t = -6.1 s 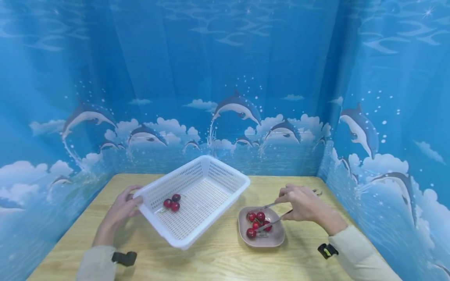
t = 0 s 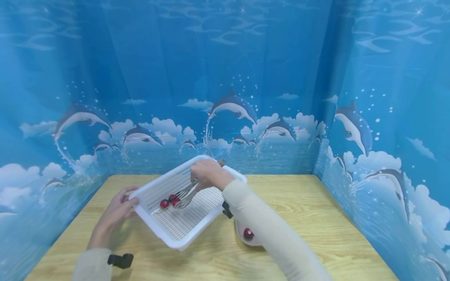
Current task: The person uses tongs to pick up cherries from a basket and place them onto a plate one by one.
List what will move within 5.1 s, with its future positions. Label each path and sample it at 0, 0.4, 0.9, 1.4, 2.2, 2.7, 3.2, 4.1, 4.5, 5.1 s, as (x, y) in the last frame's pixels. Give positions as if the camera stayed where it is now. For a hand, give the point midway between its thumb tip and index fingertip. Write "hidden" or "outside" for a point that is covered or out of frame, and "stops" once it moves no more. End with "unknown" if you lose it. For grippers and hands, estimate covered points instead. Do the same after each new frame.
metal tongs: (195, 186) (198, 185) (201, 185) (206, 185) (219, 184) (227, 183) (237, 184) (257, 186) (268, 188) (279, 194)
red cherry: (176, 203) (178, 202) (178, 202) (182, 201) (191, 196) (198, 194) (206, 194) (224, 195) (234, 198) (246, 205)
right hand: (193, 188) (196, 188) (198, 188) (203, 189) (216, 186) (224, 186) (233, 187) (253, 189) (261, 192) (273, 198)

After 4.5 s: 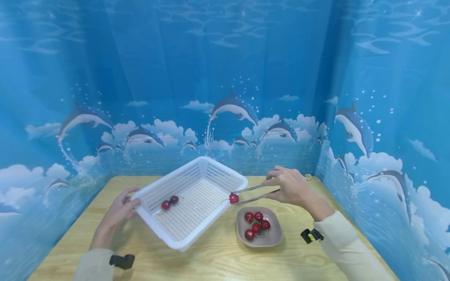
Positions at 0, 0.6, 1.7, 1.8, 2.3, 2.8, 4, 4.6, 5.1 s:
metal tongs: (269, 189) (280, 195) (284, 203) (284, 203) (281, 203) (278, 202) (277, 187) (262, 180) (246, 179)
red cherry: (234, 199) (247, 205) (255, 214) (256, 215) (253, 217) (251, 219) (246, 225) stops
right hand: (262, 193) (274, 199) (280, 207) (281, 208) (277, 208) (273, 207) (269, 191) (252, 187) (237, 184)

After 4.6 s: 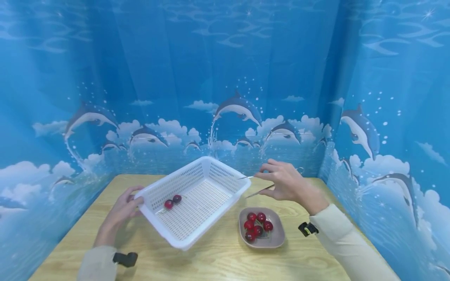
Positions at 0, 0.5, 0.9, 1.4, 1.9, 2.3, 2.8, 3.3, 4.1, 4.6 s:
metal tongs: (266, 181) (249, 179) (238, 178) (221, 179) (207, 182) (202, 184) (198, 183) (186, 189) stops
right hand: (256, 187) (240, 185) (230, 182) (216, 181) (202, 186) (199, 189) (195, 189) (184, 192) stops

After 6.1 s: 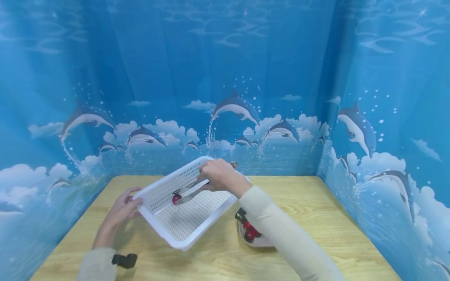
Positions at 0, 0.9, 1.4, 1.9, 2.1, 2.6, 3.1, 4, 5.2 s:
metal tongs: (201, 183) (215, 183) (227, 182) (240, 183) (246, 183) (263, 186) (272, 191) (283, 203) (285, 207)
red cherry: (176, 199) (187, 196) (198, 194) (209, 192) (213, 191) (227, 194) (237, 199) (260, 217) (257, 222)
right hand: (198, 187) (212, 186) (223, 185) (237, 185) (243, 186) (257, 190) (266, 194) (281, 206) (279, 213)

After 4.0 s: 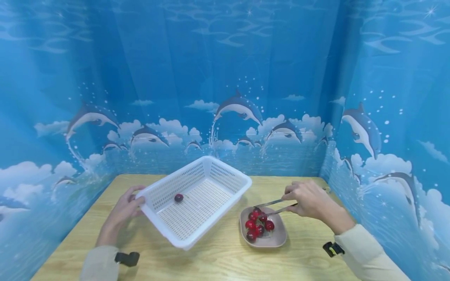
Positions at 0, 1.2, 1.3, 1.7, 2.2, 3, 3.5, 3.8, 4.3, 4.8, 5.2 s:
metal tongs: (285, 204) (288, 208) (288, 208) (286, 203) (280, 190) (255, 184) (228, 184) (217, 182) (201, 183) (195, 185) (195, 185)
right hand: (284, 207) (282, 213) (282, 213) (283, 207) (275, 194) (245, 189) (223, 186) (213, 185) (199, 184) (194, 187) (194, 187)

